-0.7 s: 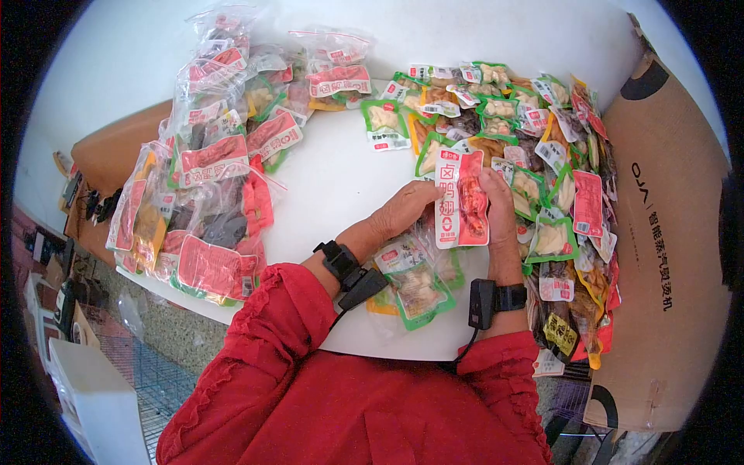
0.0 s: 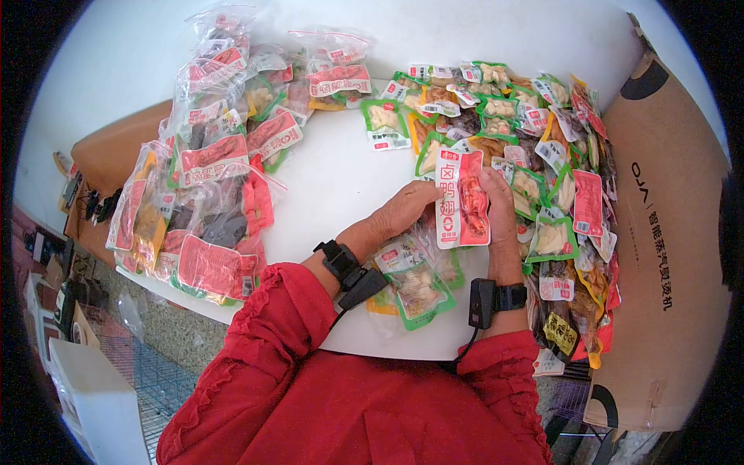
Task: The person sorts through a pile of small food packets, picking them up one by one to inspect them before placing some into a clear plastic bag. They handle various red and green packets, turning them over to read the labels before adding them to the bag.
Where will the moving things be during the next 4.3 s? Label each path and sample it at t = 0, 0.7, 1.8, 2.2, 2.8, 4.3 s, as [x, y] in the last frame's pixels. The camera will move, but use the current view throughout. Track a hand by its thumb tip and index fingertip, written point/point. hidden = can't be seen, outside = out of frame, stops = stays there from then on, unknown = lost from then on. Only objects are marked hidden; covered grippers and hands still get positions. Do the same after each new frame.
red and white duck wing packet: [463, 199] [463, 199] [464, 199] [464, 200] [464, 200] [466, 162]
clear plastic bag of food packets: [416, 274] [416, 274] [416, 274] [416, 274] [416, 274] [426, 262]
left hand: [442, 189]/[443, 211] [444, 189]/[443, 212] [444, 190]/[444, 212] [444, 191]/[445, 210] [445, 191]/[446, 211] [444, 178]/[446, 185]
right hand: [484, 175]/[475, 175] [483, 175]/[475, 168] [482, 176]/[475, 162] [482, 176]/[474, 162] [481, 177]/[474, 163] [514, 166]/[484, 153]

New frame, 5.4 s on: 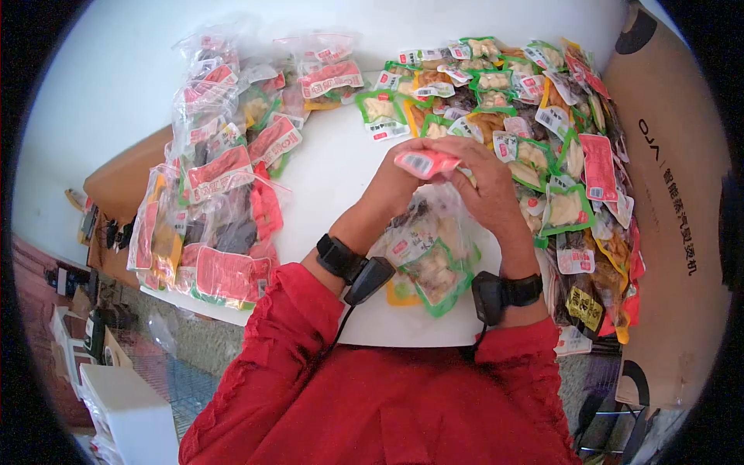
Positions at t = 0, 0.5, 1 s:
red and white duck wing packet: [428, 164] [476, 173] [470, 251]
clear plastic bag of food packets: [428, 250] [439, 251] [419, 294]
left hand: [442, 162]/[446, 151] [461, 173]/[458, 166] [455, 192]/[437, 170]
right hand: [446, 171]/[442, 142] [477, 159]/[472, 146] [483, 244]/[466, 237]

